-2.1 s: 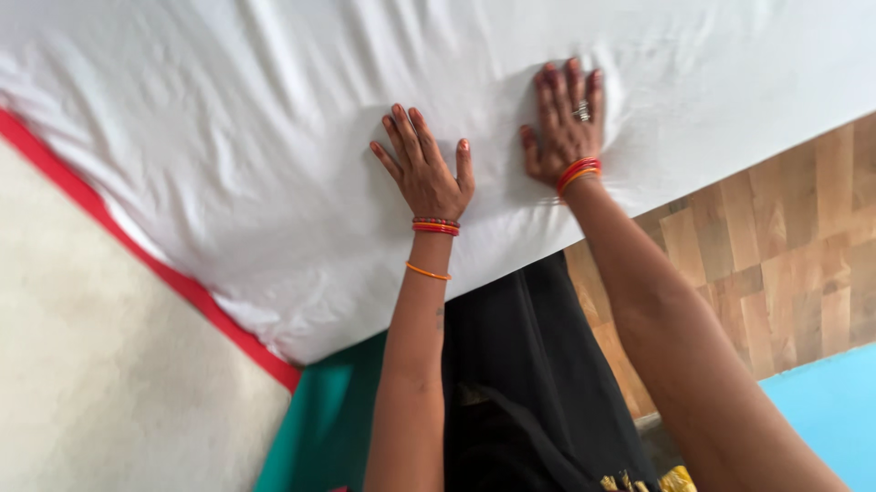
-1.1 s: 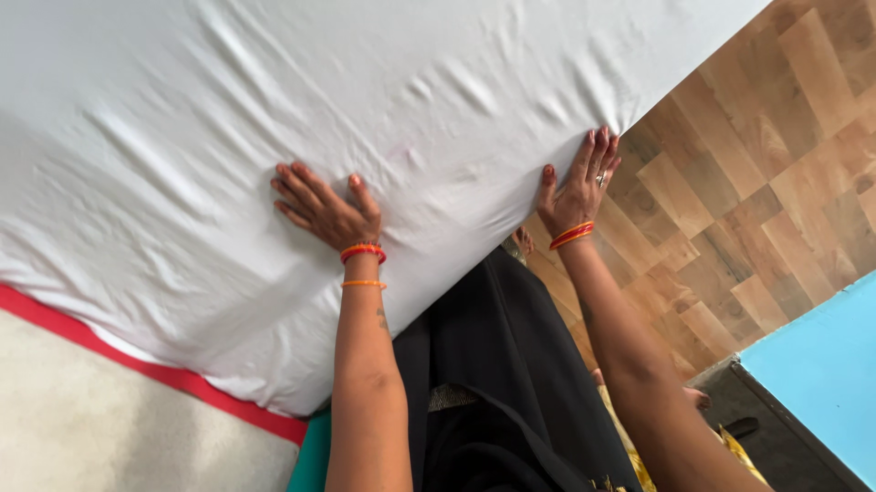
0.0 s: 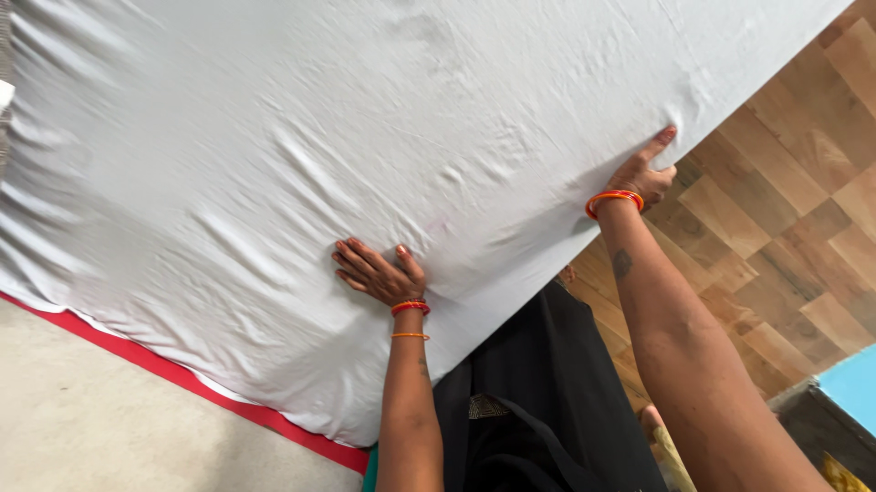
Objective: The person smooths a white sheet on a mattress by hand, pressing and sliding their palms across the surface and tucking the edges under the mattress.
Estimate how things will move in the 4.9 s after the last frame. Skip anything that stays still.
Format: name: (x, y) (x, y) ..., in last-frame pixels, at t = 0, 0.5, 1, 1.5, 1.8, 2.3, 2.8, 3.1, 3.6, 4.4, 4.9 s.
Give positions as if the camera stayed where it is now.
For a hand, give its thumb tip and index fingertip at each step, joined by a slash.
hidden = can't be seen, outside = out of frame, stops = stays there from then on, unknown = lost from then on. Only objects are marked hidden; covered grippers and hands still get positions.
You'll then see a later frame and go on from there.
white bed sheet: (349, 178) (357, 153) (360, 131) (385, 102) (380, 87) (398, 74) (402, 102) (394, 121) (408, 122) (463, 55) (476, 38)
left hand: (399, 245)/(347, 239) (469, 216)/(418, 189) (564, 84)/(545, 26) (562, 48)/outside (559, 53)/(513, 3) (559, 53)/(516, 3) (557, 59)/(513, 11) (598, 202)/(586, 149) (656, 73)/(662, 6) (683, 12)/outside (682, 9)/outside
right hand: (670, 123)/(649, 154) (671, 126)/(648, 159) (667, 130)/(646, 158) (661, 143)/(644, 164) (640, 169)/(635, 165) (637, 149)/(642, 156) (604, 211)/(606, 169) (609, 210)/(608, 165) (612, 212)/(610, 170) (652, 178)/(650, 145) (681, 173)/(678, 137)

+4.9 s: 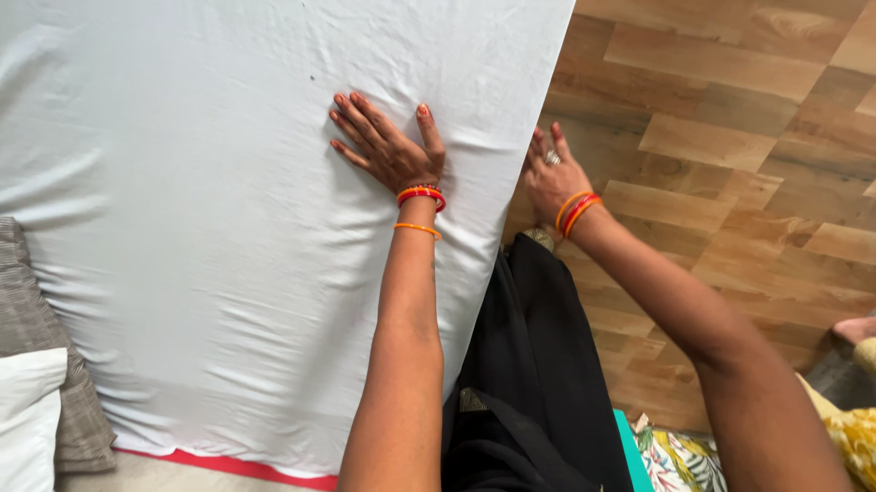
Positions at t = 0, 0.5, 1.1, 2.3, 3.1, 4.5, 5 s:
white bed sheet: (267, 219) (270, 218) (270, 209) (262, 196) (257, 173) (256, 177) (260, 171)
right hand: (537, 198)/(526, 163) (524, 165)/(505, 129) (539, 131)/(517, 95) (576, 97)/(548, 62) (564, 86)/(552, 40) (602, 14)/outside outside

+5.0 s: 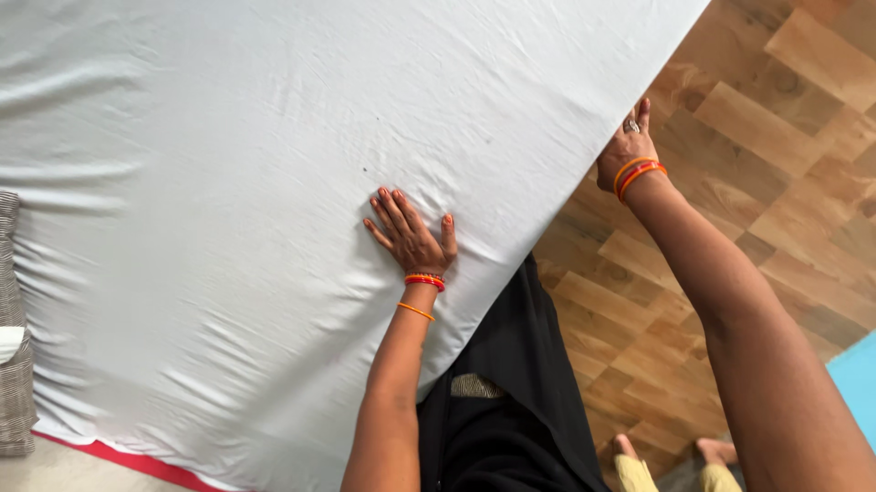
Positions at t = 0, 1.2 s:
white bed sheet: (294, 230) (316, 151)
left hand: (447, 214)/(391, 191) (649, 42)/outside
right hand: (604, 167)/(591, 115) (623, 153)/(611, 113)

